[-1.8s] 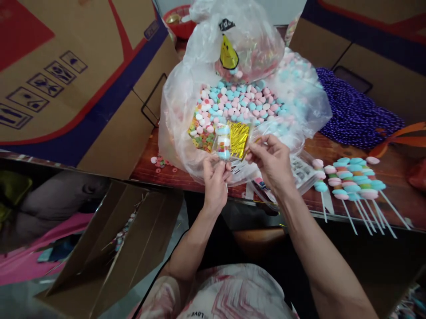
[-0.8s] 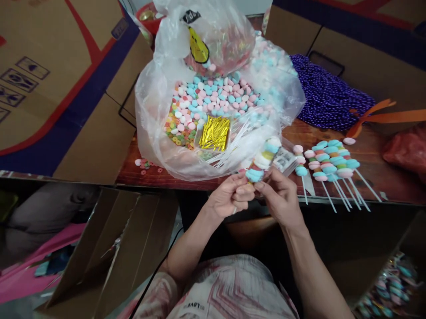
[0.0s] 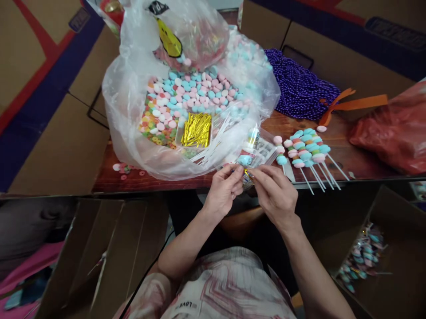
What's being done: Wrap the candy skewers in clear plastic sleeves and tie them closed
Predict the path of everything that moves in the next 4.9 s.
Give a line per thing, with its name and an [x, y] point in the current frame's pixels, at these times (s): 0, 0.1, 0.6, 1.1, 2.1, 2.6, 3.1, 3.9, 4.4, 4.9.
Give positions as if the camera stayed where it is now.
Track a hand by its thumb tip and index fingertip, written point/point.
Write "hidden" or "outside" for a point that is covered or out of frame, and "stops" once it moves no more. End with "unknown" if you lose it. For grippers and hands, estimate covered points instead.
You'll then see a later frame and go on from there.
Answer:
pastel candy skewer in clear sleeve: [250, 146] [259, 152] [275, 200] [304, 185] hidden hidden hidden hidden hidden hidden
pink and blue candy skewer: [280, 150] [280, 150] [280, 150] [280, 150] [280, 150] [280, 150] [280, 150] [280, 150] [284, 149] [296, 155]
clear plastic sleeve with colorful print: hidden hidden hidden hidden [254, 170] [262, 176] [262, 183] [264, 176] [250, 161] [249, 155]
gold twist tie: [247, 174] [255, 181] [287, 181] [295, 210] hidden hidden hidden hidden hidden hidden
left hand: [250, 167]/[243, 171] [257, 172]/[249, 175] [269, 173]/[275, 197] [286, 197]/[284, 200] [255, 157]/[253, 160] [257, 171]/[266, 185] [262, 173]/[255, 177] [251, 157]/[247, 164] [234, 147]/[236, 154] [231, 143]/[235, 149]
right hand: [256, 179]/[246, 174] [258, 180]/[248, 178] [290, 185]/[287, 186] [293, 213]/[292, 209] [256, 178]/[261, 170] [262, 171]/[263, 174] [273, 178]/[274, 197] [292, 169]/[282, 185] [293, 166]/[286, 171] [307, 182]/[303, 184]

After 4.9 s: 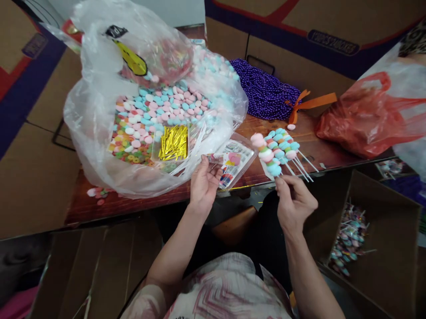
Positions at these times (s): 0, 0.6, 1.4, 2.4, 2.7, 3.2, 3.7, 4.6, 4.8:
pink and blue candy skewer: [266, 155] [248, 182] [222, 164] [135, 164] [127, 158] [120, 156] [125, 150] [203, 152] [212, 161]
clear plastic sleeve with colorful print: [225, 160] [225, 168] [225, 166] [135, 164] [124, 157] [117, 154] [120, 148] [202, 150] [213, 159]
gold twist tie: hidden hidden hidden hidden hidden hidden [169, 137] [197, 176] [204, 187]
left hand: [205, 152]/[211, 157] [214, 152]/[215, 161] [235, 170]/[232, 167] [143, 178]/[153, 168] [134, 171]/[143, 174] [129, 169]/[134, 177] [130, 166]/[131, 170] [192, 170]/[193, 175] [200, 180]/[203, 185]
right hand: [279, 179]/[276, 181] [270, 199]/[267, 201] [244, 189]/[240, 193] [162, 178]/[172, 192] [174, 145]/[178, 148] [174, 144]/[179, 146] [173, 140]/[173, 142] [201, 175]/[205, 180] [210, 183]/[215, 187]

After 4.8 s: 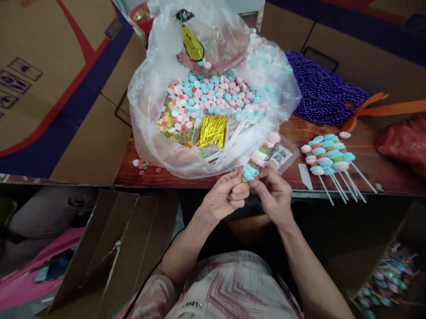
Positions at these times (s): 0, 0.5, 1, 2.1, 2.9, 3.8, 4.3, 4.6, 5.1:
pink and blue candy skewer: [260, 157] [280, 166] [264, 155] hidden hidden hidden hidden hidden hidden
clear plastic sleeve with colorful print: [261, 155] [282, 164] [266, 152] hidden hidden hidden hidden hidden hidden
clear plastic sleeve with colorful print: hidden hidden hidden hidden [260, 166] [270, 166] [299, 193] [297, 196] [290, 191]
gold twist tie: [246, 182] [258, 185] [257, 183] hidden hidden hidden hidden hidden hidden
left hand: [250, 174]/[244, 179] [262, 184]/[261, 181] [261, 175]/[253, 179] [351, 227]/[343, 234] [258, 158]/[257, 162] [278, 159]/[269, 168] [307, 188]/[292, 190] [308, 185]/[292, 193] [299, 176]/[284, 179]
right hand: [252, 178]/[255, 184] [261, 181]/[260, 183] [262, 186]/[254, 179] unknown

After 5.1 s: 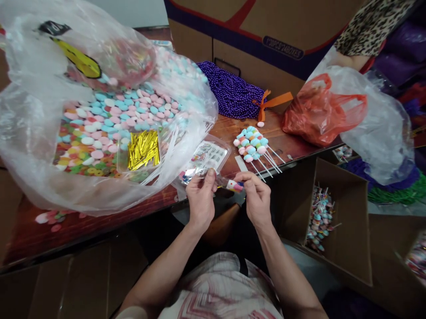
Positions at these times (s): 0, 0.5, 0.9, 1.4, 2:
clear plastic sleeve with colorful print: [225, 183] [228, 180] [228, 175] [214, 171] [212, 174]
left hand: [217, 170]/[214, 175] [223, 169]/[218, 175] [218, 163]/[208, 177] [201, 156]/[196, 170] [198, 157]/[194, 168]
right hand: [247, 180]/[235, 183] [239, 174]/[239, 182] [241, 168]/[244, 185] [258, 160]/[260, 162] [278, 138]/[273, 144]

